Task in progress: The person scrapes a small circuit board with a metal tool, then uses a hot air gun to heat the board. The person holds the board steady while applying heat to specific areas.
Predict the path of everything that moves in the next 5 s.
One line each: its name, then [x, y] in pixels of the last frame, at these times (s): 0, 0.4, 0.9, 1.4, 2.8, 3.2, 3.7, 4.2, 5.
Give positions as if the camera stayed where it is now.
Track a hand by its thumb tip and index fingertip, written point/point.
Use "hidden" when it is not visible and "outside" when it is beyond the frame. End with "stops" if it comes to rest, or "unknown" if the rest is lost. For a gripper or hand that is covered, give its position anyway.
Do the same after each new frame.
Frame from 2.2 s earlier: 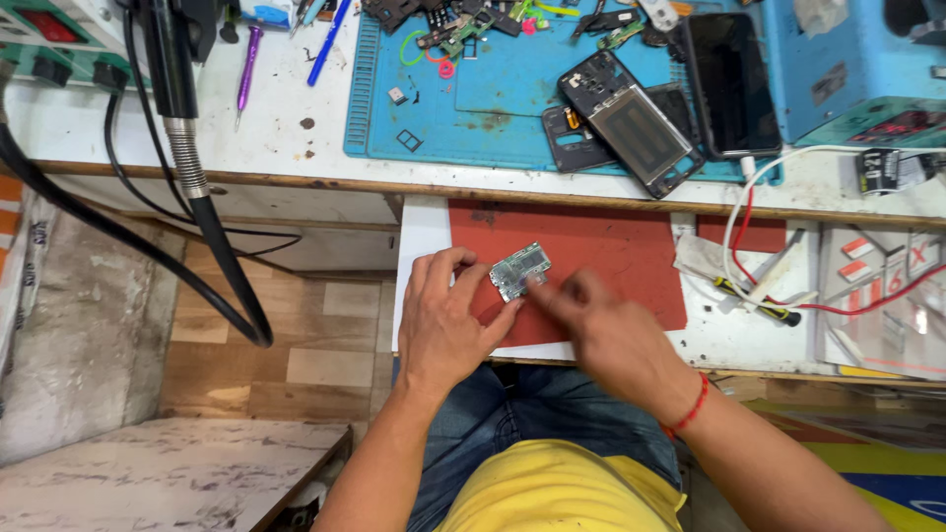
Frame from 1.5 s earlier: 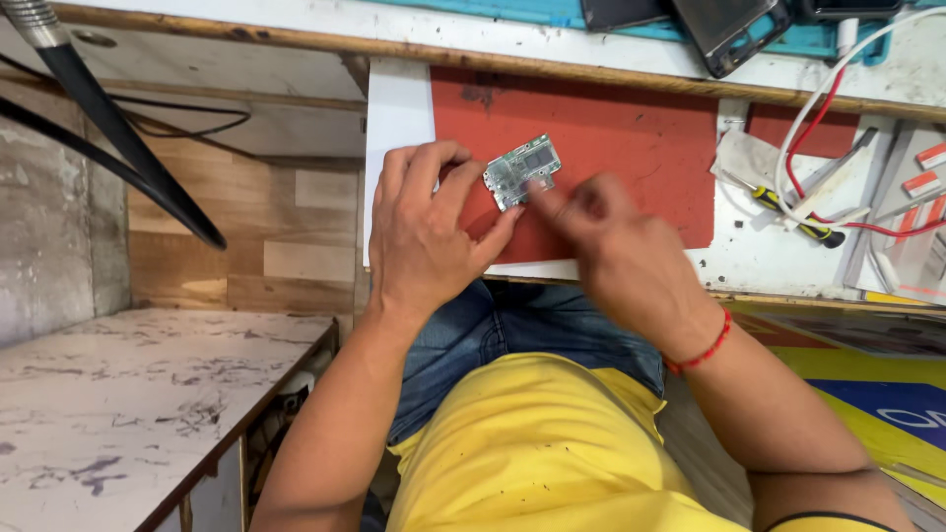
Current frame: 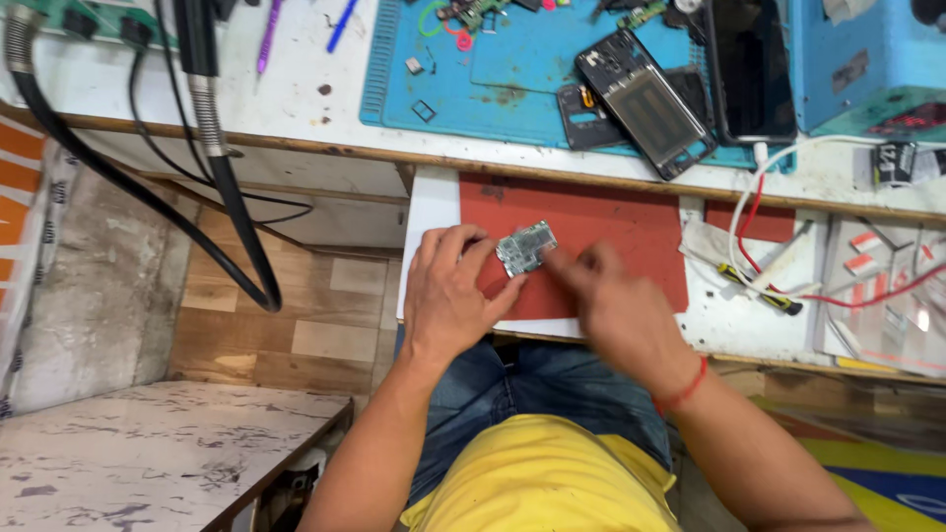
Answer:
small cleaning brush: [538, 254] [518, 252] [523, 242] [546, 218] [524, 264] [512, 266] [523, 260] [535, 241] [537, 253]
right hand: [585, 292]/[548, 250] [571, 294]/[532, 252] [579, 291]/[538, 248] [595, 276]/[559, 230] [581, 290]/[534, 248] [577, 301]/[529, 264] [583, 302]/[541, 261] [589, 292]/[550, 249] [590, 292]/[547, 252]

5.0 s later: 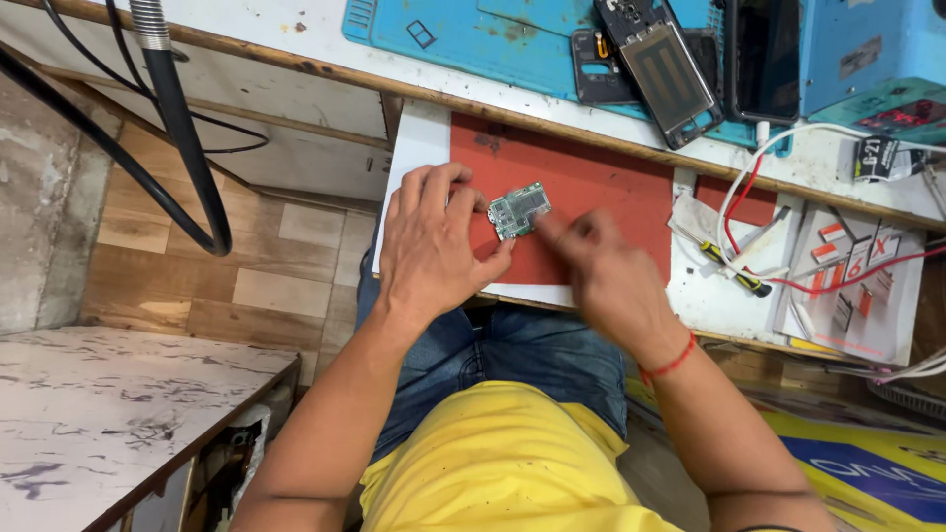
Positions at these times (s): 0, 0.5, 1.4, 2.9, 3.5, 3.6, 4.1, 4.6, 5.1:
small cleaning brush: [531, 216] [508, 223] [533, 205] [544, 200] [535, 204] [540, 190] [534, 204] [528, 203] [517, 226]
right hand: [581, 260]/[541, 215] [561, 266]/[521, 227] [585, 266]/[549, 216] [593, 267]/[560, 211] [587, 264]/[551, 215] [591, 259]/[558, 202] [586, 258]/[551, 210] [579, 257]/[545, 211] [573, 266]/[532, 224]

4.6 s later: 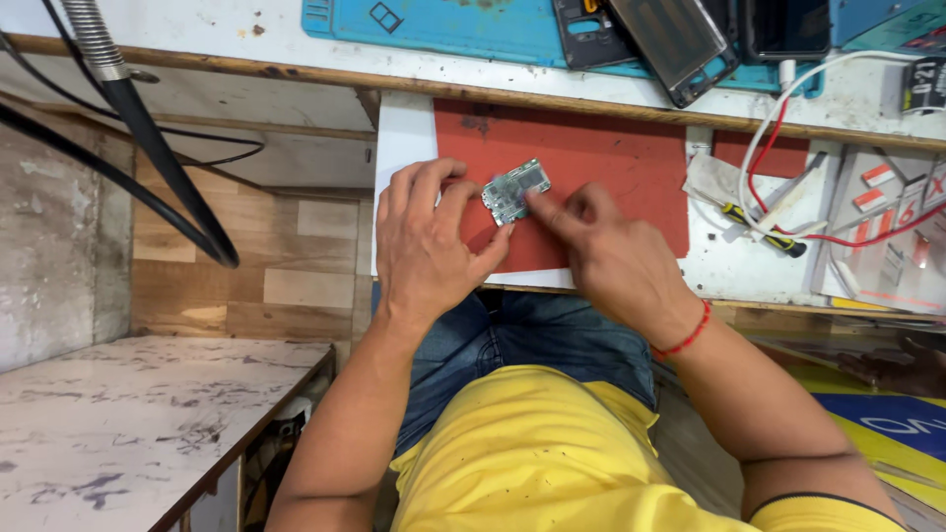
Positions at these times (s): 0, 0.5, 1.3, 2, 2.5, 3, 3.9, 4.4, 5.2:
small cleaning brush: [517, 189] [507, 215] [522, 185] [505, 205] [508, 196] [520, 183] [503, 194] [502, 198] [526, 155]
left hand: [502, 229]/[476, 193] [502, 229]/[475, 193] [498, 227]/[471, 195] [496, 224]/[472, 187] [503, 230]/[483, 174] [504, 228]/[464, 184] [505, 223]/[468, 188] stops
right hand: [577, 241]/[535, 195] [571, 252]/[522, 212] [583, 234]/[538, 188] [570, 247]/[523, 201] [575, 242]/[527, 197] [571, 238]/[530, 193] [567, 240]/[519, 198] [559, 240]/[511, 192] [572, 213]/[541, 167]

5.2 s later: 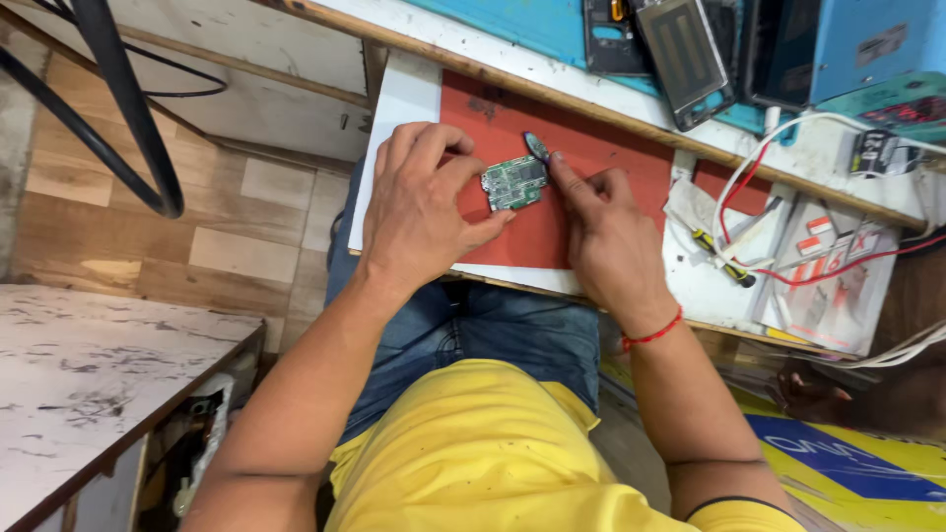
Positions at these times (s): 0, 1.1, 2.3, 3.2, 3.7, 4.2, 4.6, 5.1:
small green circuit board: [513, 183] [517, 181] [518, 170] [521, 172] [515, 179] [515, 179] [520, 168] [523, 160]
small cleaning brush: [540, 149] [509, 194] [515, 174] [542, 148] [539, 147] [540, 155] [534, 172] [533, 163]
right hand: [575, 214]/[553, 164] [562, 252]/[523, 195] [565, 238]/[536, 191] [584, 221]/[554, 165] [578, 216]/[550, 160] [583, 229]/[555, 173] [578, 238]/[543, 171] [581, 249]/[552, 193]

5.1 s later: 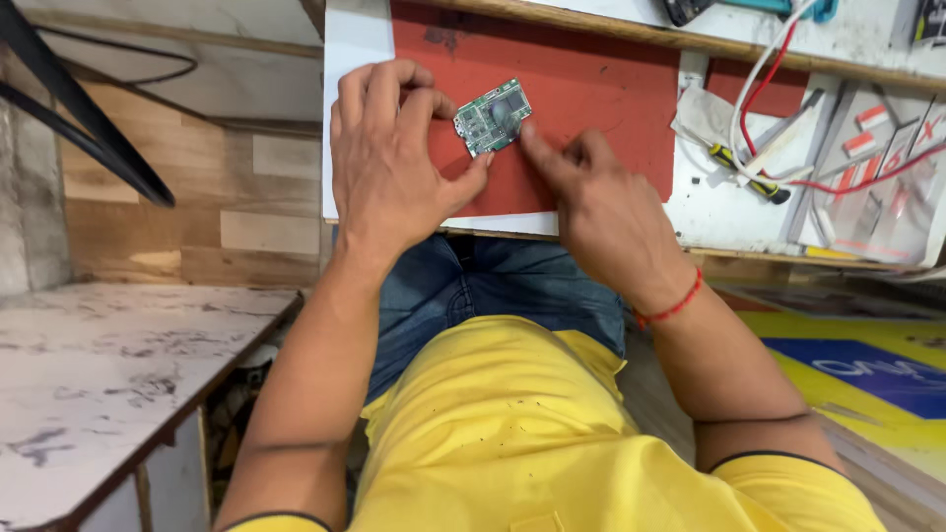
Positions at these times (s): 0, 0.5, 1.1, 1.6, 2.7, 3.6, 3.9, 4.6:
small green circuit board: [492, 118] [493, 133] [485, 143] [486, 138] [495, 123] [488, 143] [495, 146] [490, 161]
small cleaning brush: [508, 120] [477, 152] [509, 111] [507, 100] [485, 142] [503, 113] [484, 158] [513, 150]
left hand: [483, 174]/[447, 134] [477, 177]/[445, 136] [477, 180]/[444, 141] [475, 182]/[443, 140] [483, 172]/[449, 126] [479, 190]/[447, 145] [479, 192]/[448, 147] [479, 203]/[446, 158]
right hand: [572, 207]/[533, 150] [541, 199]/[494, 153] [562, 180]/[526, 122] [556, 172]/[526, 116] [546, 195]/[499, 145] [554, 194]/[510, 140] [563, 205]/[517, 150] [563, 223]/[533, 167]

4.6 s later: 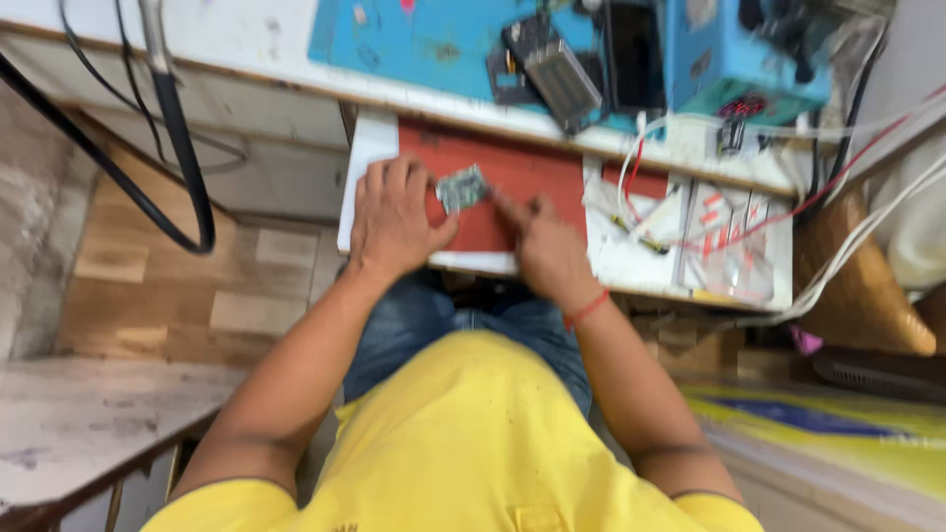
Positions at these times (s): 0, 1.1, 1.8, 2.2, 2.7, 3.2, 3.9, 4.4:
small cleaning brush: [477, 183] [472, 189] [467, 166] [465, 163] [454, 175] [474, 156] [471, 172] [468, 155]
left hand: [453, 219]/[431, 185] [454, 215]/[433, 182] [451, 210]/[434, 172] [443, 201]/[426, 169] stops
right hand: [514, 237]/[492, 196] [520, 223]/[490, 188] [513, 213]/[479, 180] [504, 206]/[471, 174] [496, 218]/[464, 181] [511, 208]/[478, 170] [512, 205]/[484, 172] [510, 203]/[478, 169]

